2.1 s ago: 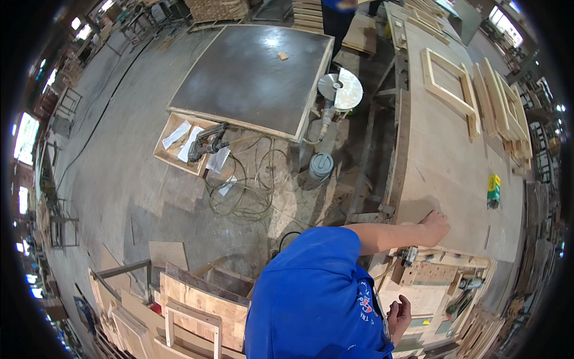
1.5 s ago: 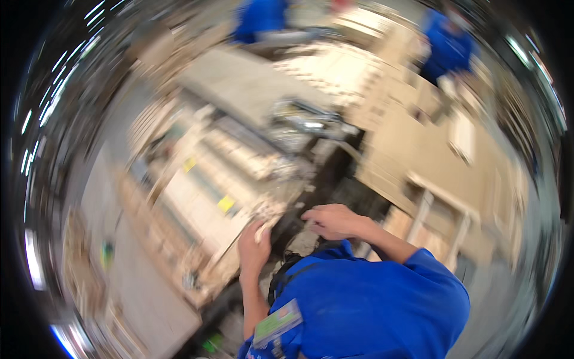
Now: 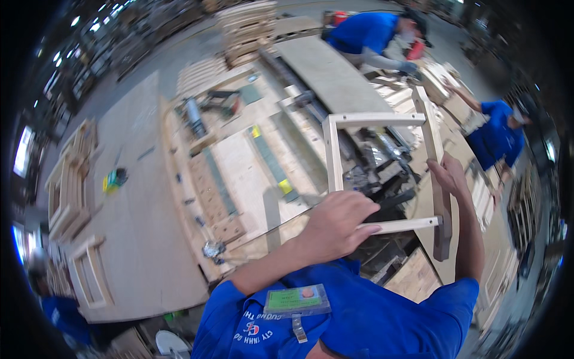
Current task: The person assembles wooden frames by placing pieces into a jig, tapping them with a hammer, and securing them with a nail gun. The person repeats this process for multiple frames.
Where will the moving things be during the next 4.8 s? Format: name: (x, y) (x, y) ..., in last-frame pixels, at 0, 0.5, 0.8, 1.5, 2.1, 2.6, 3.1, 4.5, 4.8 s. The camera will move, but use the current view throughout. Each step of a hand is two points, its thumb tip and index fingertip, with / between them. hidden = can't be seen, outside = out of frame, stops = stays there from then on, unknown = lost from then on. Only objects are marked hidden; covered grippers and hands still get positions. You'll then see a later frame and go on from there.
rectangular wooden frame: (386, 171) (265, 153) (253, 167) (251, 169) (254, 164) (254, 166) stops
dark mallet: (312, 109) (312, 109) (312, 109) (312, 109) (312, 109) (312, 109) (295, 118) (284, 61) (218, 85)
left hand: (374, 227)/(375, 205) (278, 194)/(273, 189) (264, 200)/(258, 197) (260, 208)/(256, 198) (250, 192)/(247, 186) (262, 180)/(260, 182) stops
right hand: (430, 163)/(435, 161) (294, 130)/(308, 123) (277, 144)/(287, 138) (268, 205)/(268, 197) (281, 199)/(277, 185) (356, 167)/(356, 152) (306, 142)/(307, 128) (270, 89)/(276, 94) (232, 98)/(236, 115)

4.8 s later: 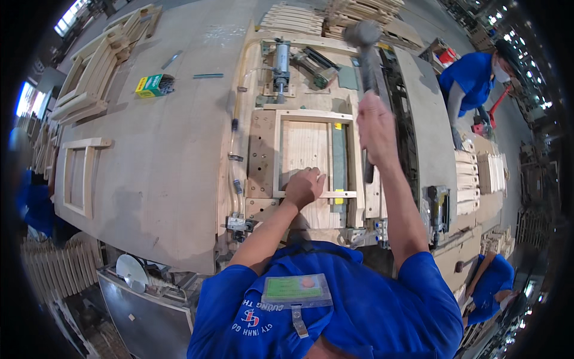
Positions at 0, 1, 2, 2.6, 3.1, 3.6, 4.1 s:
dark mallet: (368, 72) (394, 142) (389, 140) stops
grey pneumatic nail gun: (439, 207) (439, 207) (440, 209) (431, 220) (377, 214) (376, 216) (381, 159)
left hand: (323, 177)/(316, 177) (326, 177)/(318, 177) (324, 177)/(317, 178) (351, 212)/(349, 209) (368, 222)/(357, 231) (366, 224)/(357, 231) (371, 171)/(367, 177)
right hand: (369, 95)/(359, 113) (389, 158)/(391, 166) (435, 204)/(450, 190) (428, 212)/(427, 213) (367, 209)/(367, 209) (365, 207)/(365, 214) (371, 151)/(375, 153)

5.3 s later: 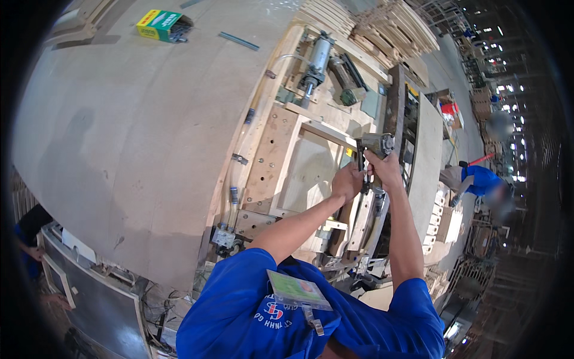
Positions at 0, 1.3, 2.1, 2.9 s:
grey pneumatic nail gun: (374, 157) (315, 196) (298, 206) (416, 241)
left hand: (362, 171)/(358, 169) (326, 210)/(330, 209) (316, 216)/(320, 215) (279, 236)/(277, 231)
right hand: (365, 152)/(367, 152) (310, 214)/(304, 190) (294, 222)/(286, 204) (410, 242)/(424, 230)

